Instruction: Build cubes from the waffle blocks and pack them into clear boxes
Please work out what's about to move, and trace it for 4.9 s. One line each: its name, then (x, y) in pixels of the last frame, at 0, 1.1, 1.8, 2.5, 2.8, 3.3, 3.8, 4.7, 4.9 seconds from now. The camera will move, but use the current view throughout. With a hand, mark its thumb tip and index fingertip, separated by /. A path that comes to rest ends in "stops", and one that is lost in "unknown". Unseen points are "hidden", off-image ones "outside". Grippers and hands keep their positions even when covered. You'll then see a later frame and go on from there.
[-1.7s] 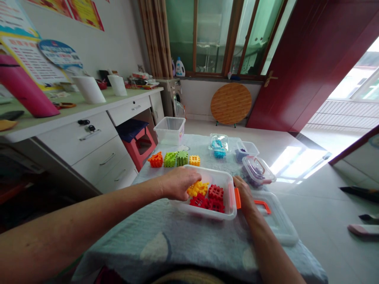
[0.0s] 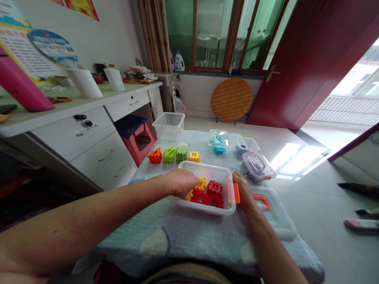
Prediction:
yellow waffle cube: hidden hidden (197, 157) (200, 146) (201, 167) (192, 184) (192, 184) (187, 183) (187, 183)
left hand: (187, 197)/(192, 190) (191, 176)/(198, 174) (192, 163)/(199, 155) (196, 153)/(203, 142) (196, 173)/(207, 162) (187, 183)/(194, 178) (194, 177)/(195, 178) (173, 169)/(175, 163) (168, 172)/(175, 167)
right hand: (229, 183)/(230, 187) (229, 183)/(230, 187) (229, 181)/(228, 186) (229, 182)/(227, 185) (229, 182)/(229, 186) (229, 183)/(229, 187) (229, 183)/(230, 188) (233, 177)/(229, 177) (246, 174)/(242, 171)

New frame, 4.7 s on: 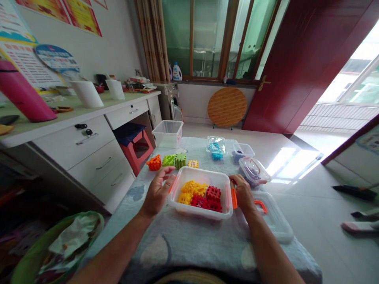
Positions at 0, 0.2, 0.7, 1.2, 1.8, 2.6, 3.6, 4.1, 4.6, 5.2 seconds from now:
clear box with orange latches: (201, 195) (200, 194) (199, 194) (194, 196) (193, 196) (198, 205) stops
clear lid with orange handle: (266, 216) (266, 216) (266, 216) (257, 218) (255, 220) (205, 190) (193, 196) (192, 194) (199, 195) (199, 195)
left hand: (173, 175)/(175, 169) (169, 178)/(175, 174) (175, 184)/(174, 176) (168, 187)/(171, 178) (166, 186)/(169, 179) (173, 188)/(177, 181) (171, 184)/(178, 182) (172, 184)/(177, 184) (172, 187)/(177, 182) (176, 189)/(178, 191)
right hand: (231, 182)/(227, 182) (243, 179)/(239, 176) (267, 211)/(260, 203) (262, 219)/(252, 205) (262, 218)/(257, 214) (216, 178)/(211, 179) (194, 188)/(192, 189) (203, 185)/(201, 187) (235, 200)/(233, 188) (225, 207)/(230, 186)

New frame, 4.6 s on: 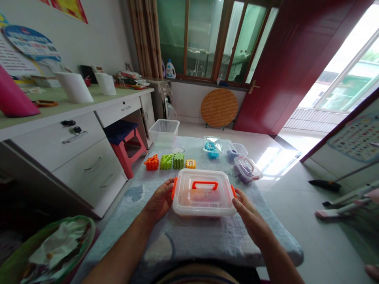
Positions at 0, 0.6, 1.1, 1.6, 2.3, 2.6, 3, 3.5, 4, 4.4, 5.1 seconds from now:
clear box with orange latches: (203, 200) (202, 201) (203, 201) (203, 201) (205, 165) (199, 136) (194, 134) (191, 141) stops
clear lid with orange handle: (204, 191) (203, 191) (204, 191) (203, 191) (206, 151) (200, 125) (193, 124) (191, 133) (190, 133) (194, 132) (194, 132)
left hand: (175, 185)/(179, 180) (179, 186)/(180, 189) (179, 183)/(174, 191) (171, 175)/(168, 182) (170, 175)/(168, 179) (169, 174)/(167, 178) (168, 172)/(166, 176) stops
right hand: (235, 195)/(232, 184) (226, 201)/(229, 183) (228, 197)/(230, 179) (210, 186)/(208, 189) (211, 146)/(212, 149) (205, 124)/(205, 121) (197, 124)/(195, 119) (192, 131)/(191, 128) (193, 132)/(192, 128) (179, 136)/(176, 131) (170, 135)/(170, 133)

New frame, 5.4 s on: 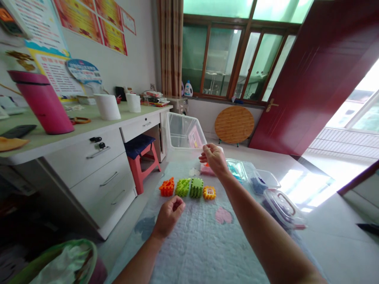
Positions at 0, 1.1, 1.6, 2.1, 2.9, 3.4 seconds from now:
large clear open box: (187, 134) (263, 249) (269, 250) (276, 252) stops
orange-yellow waffle cube with white window: (210, 192) (210, 192) (210, 192) (212, 187) (215, 179) (245, 213)
left hand: (185, 204)/(183, 207) (212, 246)/(214, 229) (206, 195)/(212, 188) (216, 198)/(213, 194) (213, 186)/(216, 181) (239, 225)/(251, 214)
right hand: (203, 147)/(203, 150) (272, 209)/(259, 210) unknown

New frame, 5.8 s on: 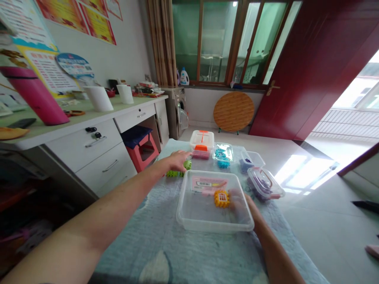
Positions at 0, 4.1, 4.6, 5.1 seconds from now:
dark green waffle cube: (186, 166) (224, 217) stops
left hand: (185, 172)/(192, 157) (203, 168)/(211, 165) (190, 180)/(195, 164) unknown

